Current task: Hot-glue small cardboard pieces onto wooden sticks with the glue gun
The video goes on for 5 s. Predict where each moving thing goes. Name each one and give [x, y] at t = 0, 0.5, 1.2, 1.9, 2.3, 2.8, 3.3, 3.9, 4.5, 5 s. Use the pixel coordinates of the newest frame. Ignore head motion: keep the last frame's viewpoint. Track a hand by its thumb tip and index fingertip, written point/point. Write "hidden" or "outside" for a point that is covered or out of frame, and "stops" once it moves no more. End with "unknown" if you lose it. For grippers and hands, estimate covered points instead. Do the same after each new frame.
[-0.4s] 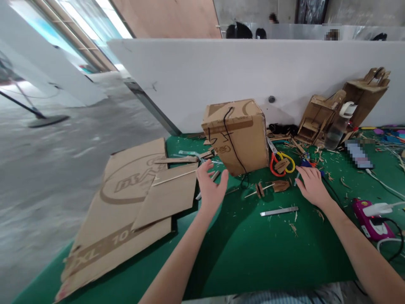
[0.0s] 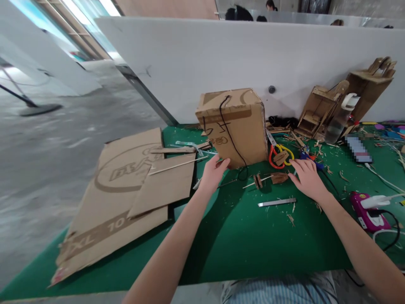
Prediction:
small layered cardboard piece: [279, 178] [279, 178] [279, 177] [284, 175] [292, 166] [283, 181] [278, 183] [272, 176] [277, 179] [266, 170]
left hand: [232, 159]/[230, 155] [233, 166]/[232, 163] [224, 166]/[210, 155] [257, 181]/[254, 169] [264, 190]/[265, 174] [270, 195]/[267, 165] [272, 192]/[273, 164] [271, 187]/[261, 159] [279, 190]/[270, 159] [266, 175]/[264, 152]
right hand: [290, 174]/[289, 162] [286, 181]/[285, 165] [283, 183]/[280, 166] [285, 181]/[284, 167] [298, 172]/[300, 158] [285, 187]/[283, 170] [282, 190]/[279, 173] [289, 179]/[288, 164] [278, 186]/[279, 172] [289, 176]/[286, 161]

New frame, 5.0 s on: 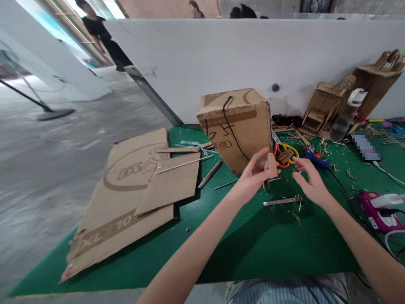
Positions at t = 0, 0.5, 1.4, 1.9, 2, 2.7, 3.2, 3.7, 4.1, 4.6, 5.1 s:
small layered cardboard piece: [271, 166] [262, 160] [261, 160] [269, 156] [269, 156] [268, 157] [268, 157] [268, 157] [269, 156] stops
blue hot glue gun: [315, 158] [312, 158] [320, 159] [311, 170] stops
left hand: [272, 171]/[269, 149] [257, 156]/[260, 147] [254, 153]/[259, 154] [269, 145]/[273, 153] [270, 145]/[273, 152] [268, 147]/[273, 152] stops
right hand: [295, 173]/[292, 158] [322, 166]/[318, 154] [310, 162]/[314, 157] [296, 177]/[297, 177] [295, 177]/[297, 177] [292, 179]/[295, 178] [293, 181]/[293, 181] [293, 180]/[294, 181] [293, 178]/[295, 180] [293, 179]/[296, 180] [293, 178]/[293, 176]

